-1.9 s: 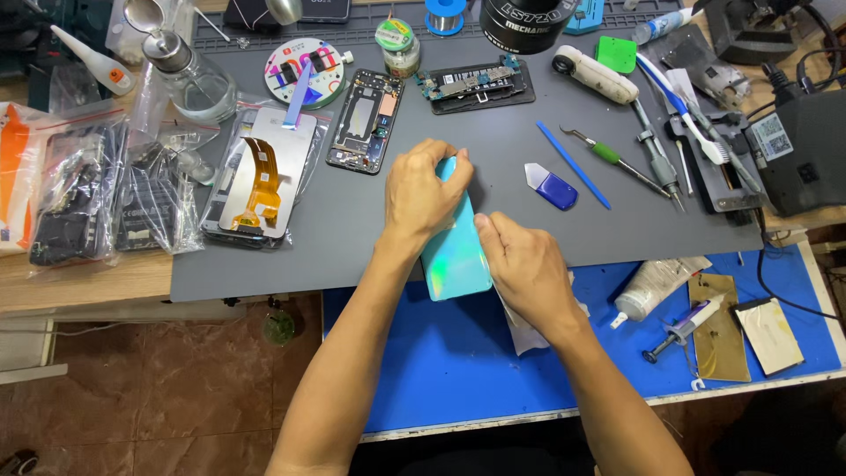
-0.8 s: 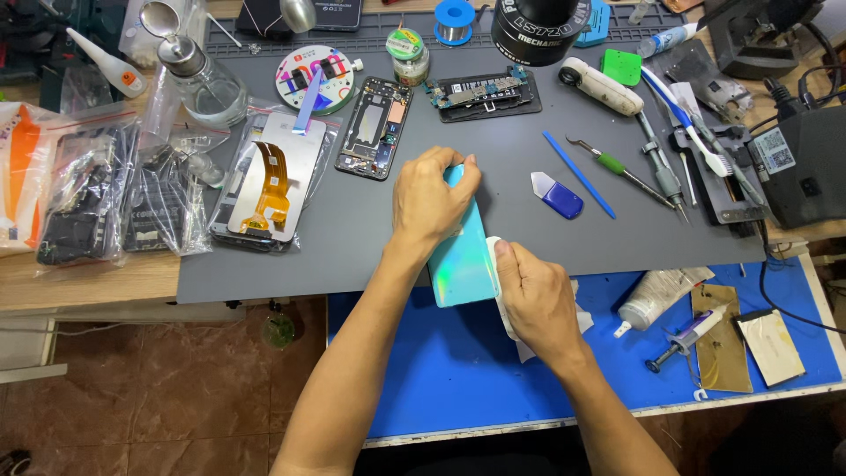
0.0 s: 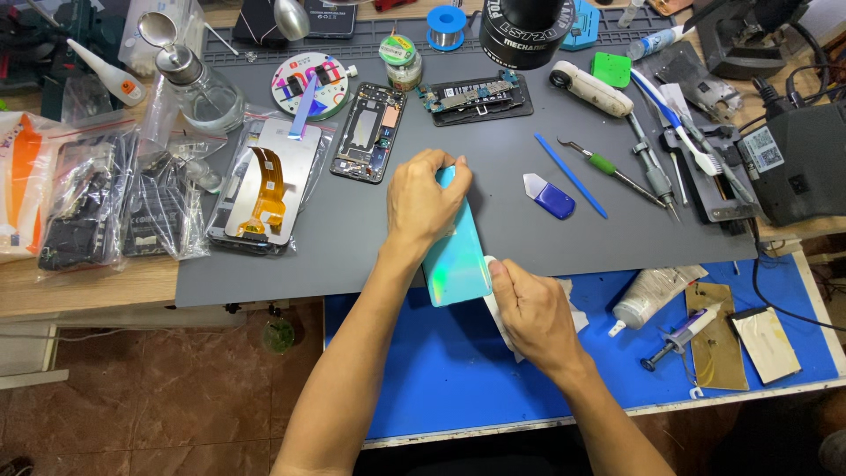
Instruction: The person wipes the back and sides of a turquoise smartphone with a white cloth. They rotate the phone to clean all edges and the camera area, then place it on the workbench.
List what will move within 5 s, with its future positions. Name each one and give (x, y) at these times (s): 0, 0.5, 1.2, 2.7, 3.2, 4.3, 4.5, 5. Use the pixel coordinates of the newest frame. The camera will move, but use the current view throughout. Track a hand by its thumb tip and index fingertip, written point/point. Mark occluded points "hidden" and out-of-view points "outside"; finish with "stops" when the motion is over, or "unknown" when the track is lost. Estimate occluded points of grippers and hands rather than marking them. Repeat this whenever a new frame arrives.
turquoise smartphone: (455, 243) (440, 224) (422, 225) (422, 235) stops
folded white cloth: (494, 304) (496, 269) (490, 237) (508, 265) (501, 268) (504, 271) (509, 275) (499, 276)
left hand: (460, 162)/(452, 177) (406, 142)/(413, 159) (452, 234)/(451, 218) (489, 256)/(444, 255) (490, 259)/(445, 257) (483, 255)/(450, 257) (486, 263)/(450, 260) (470, 264)/(448, 266)
right hand: (497, 261)/(509, 306) (493, 257)/(504, 249) (497, 238)/(481, 235) (506, 265)/(504, 257) (506, 271)/(505, 261) (486, 272)/(478, 279) (497, 273)/(497, 273) (497, 270)/(493, 272)

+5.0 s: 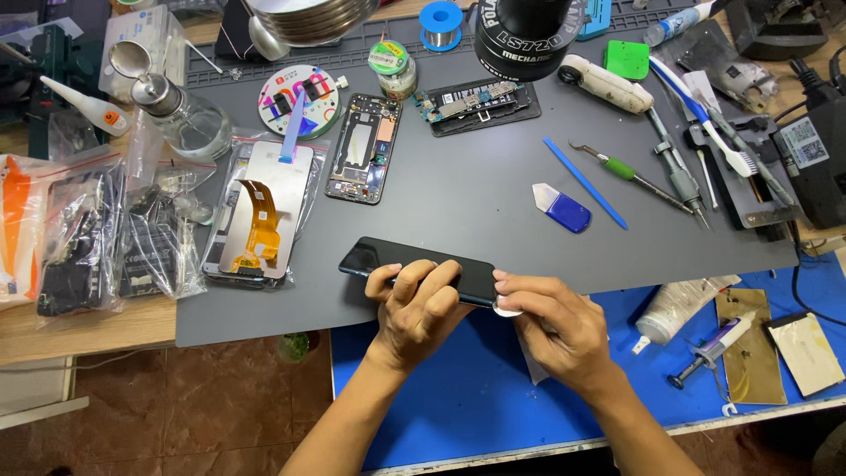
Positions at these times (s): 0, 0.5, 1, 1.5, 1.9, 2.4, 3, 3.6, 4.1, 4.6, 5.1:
turquoise smartphone: (420, 268) (420, 269) (420, 269) (421, 262) (425, 259) (436, 245) (457, 290) (448, 263) (439, 258) stops
folded white cloth: (508, 309) (502, 312) (503, 308) (508, 294) (518, 285) (562, 296) (520, 316) (515, 313) (508, 276) (503, 328) (513, 324)
left hand: (477, 289)/(453, 297) (461, 281)/(453, 300) (467, 280)/(456, 293) (479, 270)/(454, 286) (489, 272)/(458, 275) (469, 226)/(460, 190) (431, 220)/(437, 211) (410, 208)/(418, 198) (388, 205)/(401, 193) (373, 223)/(381, 182) (420, 272)/(379, 190)
right hand: (506, 302)/(501, 306) (508, 299)/(498, 309) (509, 294)/(497, 304) (510, 279)/(500, 289) (507, 279)/(506, 281) (549, 271)/(546, 261) (498, 275)/(494, 275) (493, 272)/(489, 276) (502, 246)/(499, 248) (467, 318)/(476, 287) (472, 320)/(478, 283)

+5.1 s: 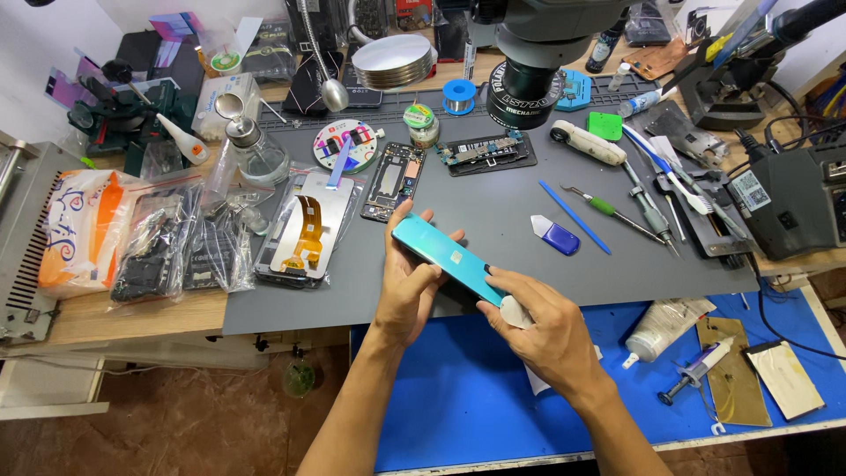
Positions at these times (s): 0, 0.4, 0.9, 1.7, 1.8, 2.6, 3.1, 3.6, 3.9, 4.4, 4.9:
turquoise smartphone: (452, 259) (452, 259) (451, 261) (459, 265) (463, 266) (481, 278) (468, 273) (475, 270) (477, 268) (468, 263) (464, 262)
folded white cloth: (516, 312) (518, 312) (516, 311) (496, 308) (502, 309) (511, 328) (529, 321) (537, 324) (533, 311) (528, 305) (504, 299)
left hand: (440, 268)/(411, 204) (438, 270)/(413, 207) (437, 273)/(410, 209) (476, 292)/(430, 226) (480, 296)/(436, 231) (495, 303)/(474, 258) (491, 300)/(435, 236) (509, 290)/(441, 235) (513, 287)/(442, 235) (503, 281)/(430, 227) (479, 277)/(441, 236)
right hand: (482, 309)/(487, 278) (483, 309)/(487, 279) (482, 303)/(484, 278) (478, 295)/(477, 281) (482, 293)/(480, 279) (503, 297)/(488, 283) (503, 290)/(491, 280) (508, 305)/(500, 283) (503, 285)/(501, 284) (499, 280)/(491, 278) (482, 279)/(485, 268)

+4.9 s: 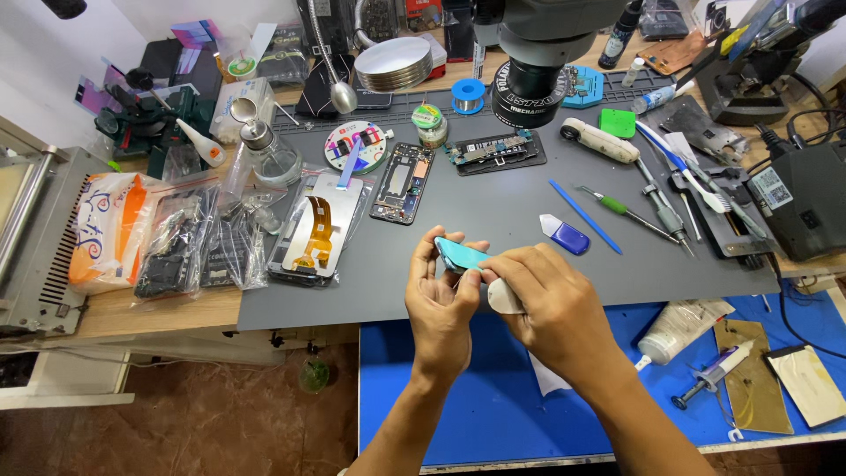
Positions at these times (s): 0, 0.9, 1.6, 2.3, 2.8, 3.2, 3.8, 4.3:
turquoise smartphone: (465, 259) (461, 258) (463, 264) (465, 284) (477, 265) (474, 266) (471, 264) (441, 266)
folded white cloth: (504, 296) (500, 291) (503, 305) (530, 295) (526, 308) (524, 313) (527, 305) (519, 280)
left hand: (480, 274)/(443, 234) (475, 269)/(441, 237) (481, 281)/(435, 240) (417, 261)/(431, 208) (442, 239)/(437, 217) (448, 247)/(443, 225) (423, 244)/(426, 215) (469, 263)/(432, 205)
right hand: (483, 276)/(485, 265) (480, 271)/(482, 262) (482, 278)/(482, 272) (491, 295)/(477, 297) (496, 290)/(497, 279) (496, 295)/(498, 279) (493, 291)/(496, 273) (514, 274)/(497, 244)

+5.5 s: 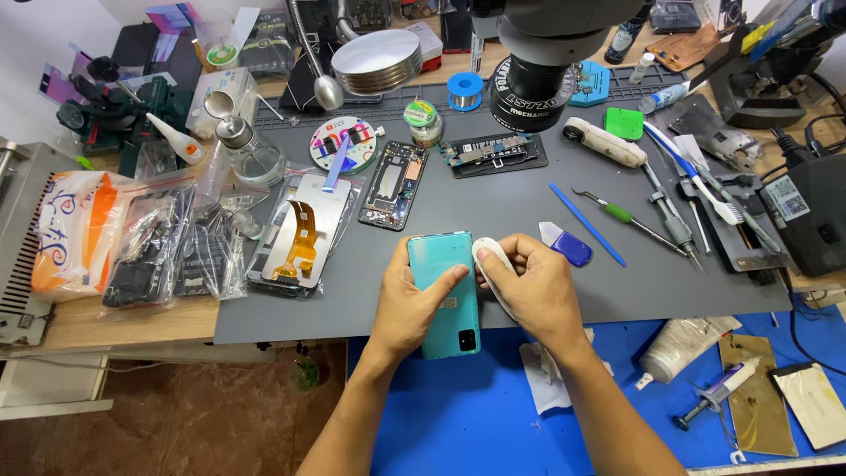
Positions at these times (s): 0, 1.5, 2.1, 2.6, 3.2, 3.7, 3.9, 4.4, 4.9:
turquoise smartphone: (446, 295) (441, 306) (439, 306) (439, 309) (443, 309) (445, 306) (447, 306) (443, 308) (441, 312)
folded white cloth: (492, 271) (482, 269) (487, 287) (487, 295) (487, 288) (490, 290) stops
left hand: (473, 269)/(447, 252) (456, 255)/(442, 259) (445, 254)/(435, 227) (448, 254)/(443, 234) stops
right hand: (482, 254)/(480, 260) (479, 232)/(474, 253) (481, 238)/(481, 263) (477, 249)/(479, 272) (486, 233)/(482, 260) (483, 239)/(482, 265) stops

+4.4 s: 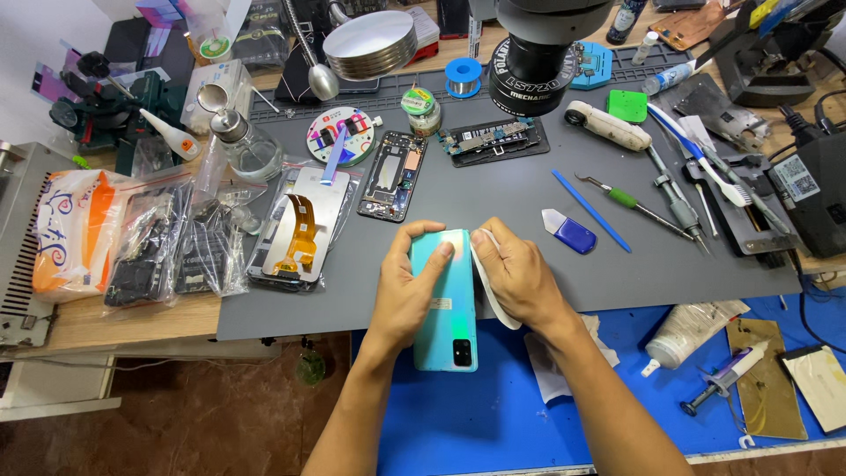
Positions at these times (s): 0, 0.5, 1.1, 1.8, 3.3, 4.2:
turquoise smartphone: (446, 300) (444, 304) (441, 303) (446, 298) (469, 229) (438, 230)
folded white cloth: (492, 286) (491, 287) (491, 297) (487, 288) (513, 260) (471, 258)
left hand: (449, 243)/(444, 228) (455, 244)/(449, 229) (446, 242)/(442, 231) (448, 242)/(444, 226) (475, 220)/(454, 165) (444, 230)/(430, 175)
right hand: (480, 234)/(482, 256) (483, 229)/(483, 256) (474, 244)/(482, 271) (485, 245)/(487, 275) (519, 236)/(519, 231) (476, 247)/(463, 253)

